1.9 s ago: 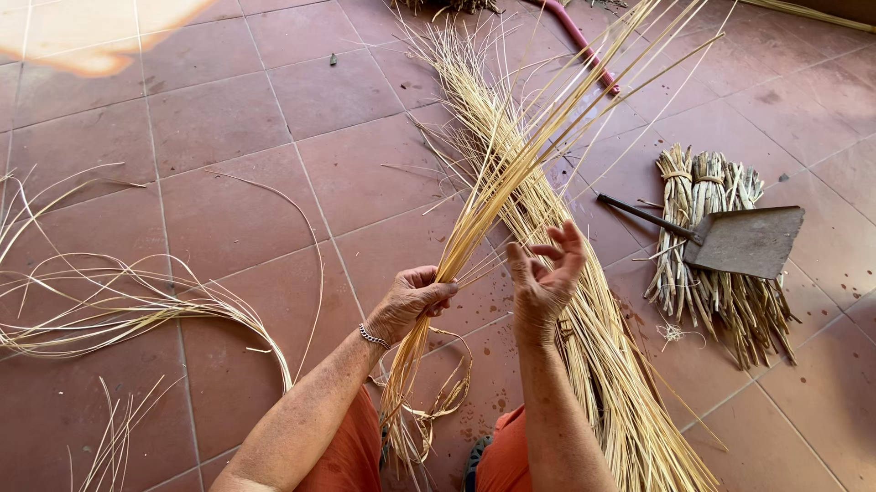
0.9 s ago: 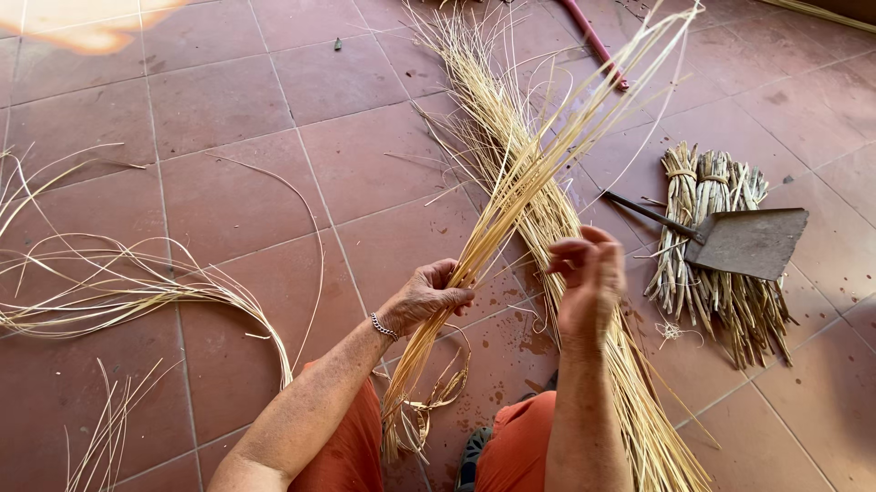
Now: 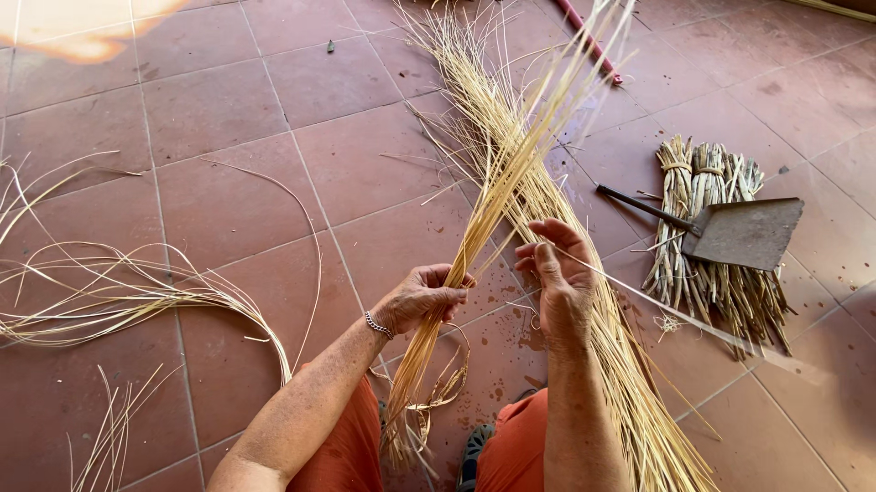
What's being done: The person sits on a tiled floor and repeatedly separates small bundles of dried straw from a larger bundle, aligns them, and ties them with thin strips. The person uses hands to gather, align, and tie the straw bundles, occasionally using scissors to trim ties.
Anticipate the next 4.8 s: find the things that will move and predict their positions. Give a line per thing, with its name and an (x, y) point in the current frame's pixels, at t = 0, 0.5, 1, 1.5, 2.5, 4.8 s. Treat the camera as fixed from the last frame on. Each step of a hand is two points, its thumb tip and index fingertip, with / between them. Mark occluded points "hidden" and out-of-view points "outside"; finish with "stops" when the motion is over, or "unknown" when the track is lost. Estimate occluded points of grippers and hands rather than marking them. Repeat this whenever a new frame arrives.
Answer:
small golden straw bundle: (486, 216) (501, 222) (506, 221) (510, 223) (445, 229) (532, 259)
left hand: (462, 291)/(471, 283) (470, 301)/(480, 290) (470, 301)/(478, 290) (470, 306)/(480, 293) (441, 246)/(438, 223) (259, 429)/(246, 436)
right hand: (544, 244)/(545, 225) (516, 250)/(517, 242) (503, 252)/(508, 249) (511, 251)/(510, 252) (442, 289)/(446, 290) (567, 200)/(557, 212)

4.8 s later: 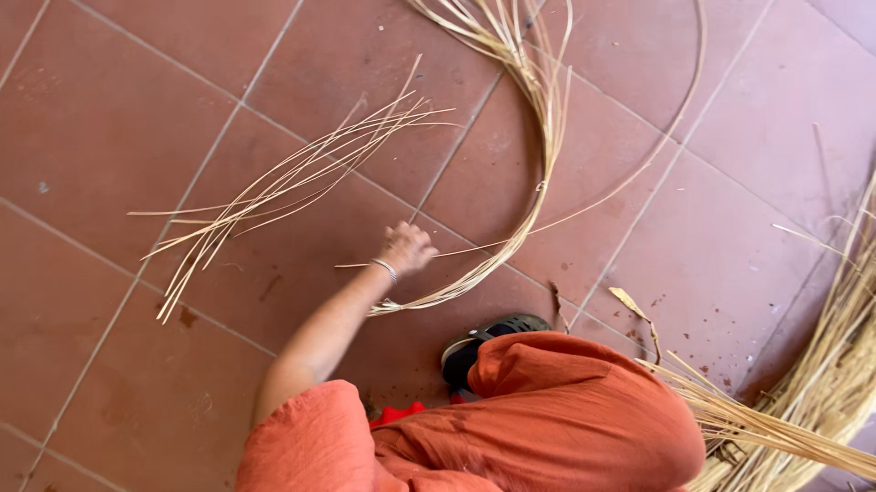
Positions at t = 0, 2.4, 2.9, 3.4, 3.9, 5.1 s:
small golden straw bundle: (794, 440) hidden outside outside outside outside
long loose straw strands: (657, 150) (592, 157) (770, 213) outside (853, 288) (840, 305)
left hand: (441, 254)/(427, 244) (555, 222)/(555, 219) (727, 275)/(745, 263) (842, 331)/(865, 327) (805, 338)/(791, 337) (715, 309)/(703, 302)

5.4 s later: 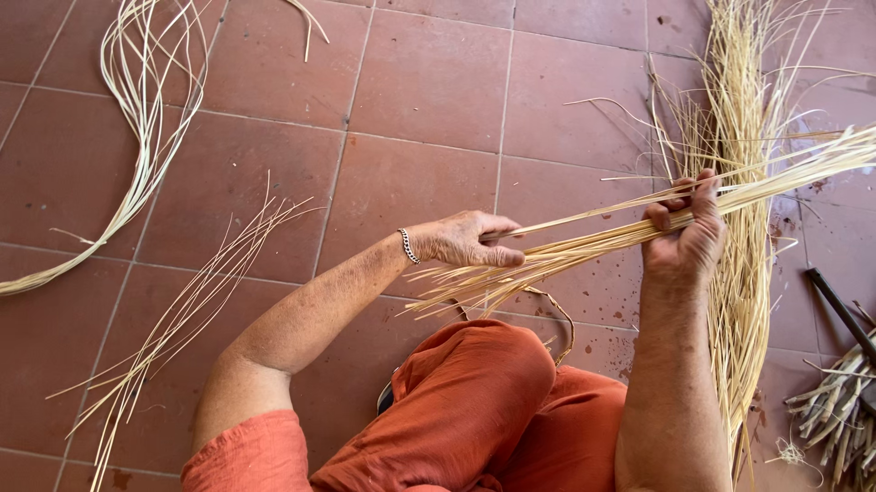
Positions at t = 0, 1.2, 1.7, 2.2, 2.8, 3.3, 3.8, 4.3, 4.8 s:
small golden straw bundle: (732, 200) (735, 182) (633, 171) (604, 150) (431, 322) (402, 80) (463, 105) (438, 106) (459, 95)
left hand: (517, 260)/(517, 240) (448, 284)/(452, 269) (433, 282)/(423, 269) (409, 290)/(409, 282) (287, 357)/(291, 342) (328, 248)/(341, 241) (401, 183)/(400, 188) (390, 188)/(370, 160) (399, 235)/(401, 229)
right hand: (721, 181)/(708, 177) (708, 146)/(704, 124) (500, 168)/(506, 144) (538, 123)/(535, 116) (578, 246)/(573, 250) outside (611, 322)/(613, 314) (611, 401)/(613, 394) (594, 402)/(595, 391)

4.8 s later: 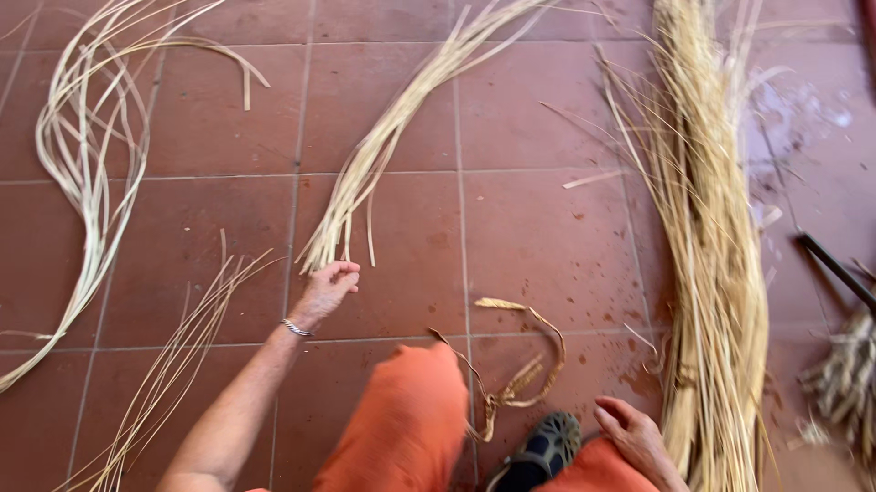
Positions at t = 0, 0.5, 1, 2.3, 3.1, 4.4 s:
small golden straw bundle: hidden hidden hidden (684, 413) (641, 377) (605, 386)
left hand: (361, 273)/(363, 266) (481, 358)/(494, 340) (445, 357)/(455, 339) (481, 364)/(486, 348) (527, 392)/(530, 376) (618, 315)/(610, 318)
right hand: (599, 412)/(598, 399) outside (662, 484)/(766, 482) (678, 462)/(685, 460) (639, 474)/(624, 473) (597, 473)/(587, 472)

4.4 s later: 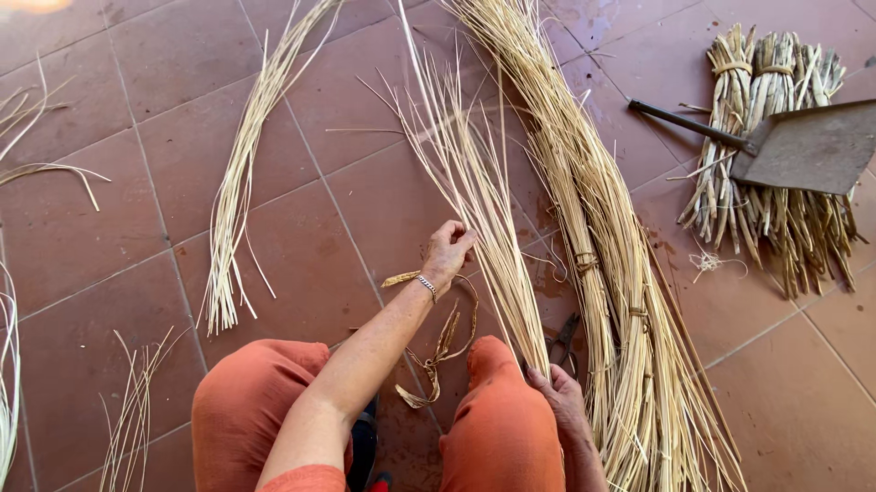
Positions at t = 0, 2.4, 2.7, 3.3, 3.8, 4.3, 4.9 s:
small golden straw bundle: (513, 294) hidden hidden (530, 287) (498, 256) (562, 159) (574, 172)
single long pale straw strand: (424, 96) outside outside hidden hidden hidden hidden
left hand: (478, 225)/(474, 231) (167, 243)/(172, 236) (391, 293)/(396, 291) (527, 283)/(529, 270) (505, 231)/(511, 234) (617, 149)/(626, 132) (634, 184)/(627, 147)

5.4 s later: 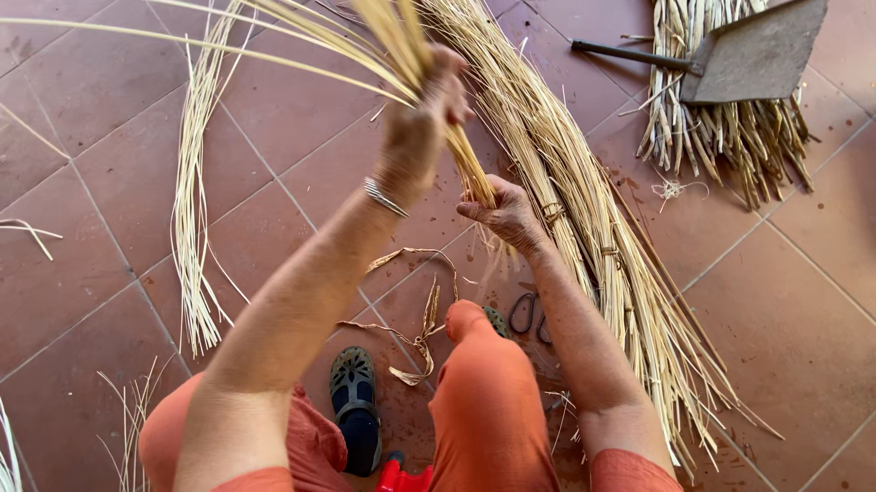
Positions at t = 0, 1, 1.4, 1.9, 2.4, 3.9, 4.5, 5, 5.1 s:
small golden straw bundle: (431, 102) (390, 226) (391, 246) (374, 218) (403, 246) (385, 263) (376, 256) (363, 267) (360, 274)
left hand: (436, 63)/(460, 82) (375, 291)/(382, 287) (380, 276)/(385, 251) (380, 241)/(365, 225) (410, 277)/(401, 225) (412, 259)/(418, 266) (395, 251)/(396, 259) (385, 266)/(383, 266) (384, 269)/(383, 269)
right hand: (460, 209)/(464, 193) (485, 190)/(514, 201) (487, 183)/(520, 190) (439, 240)/(458, 214) (493, 182)/(472, 187) (499, 207)/(493, 181) (563, 203)/(568, 186) (651, 185)/(695, 182) (614, 185)/(633, 180)

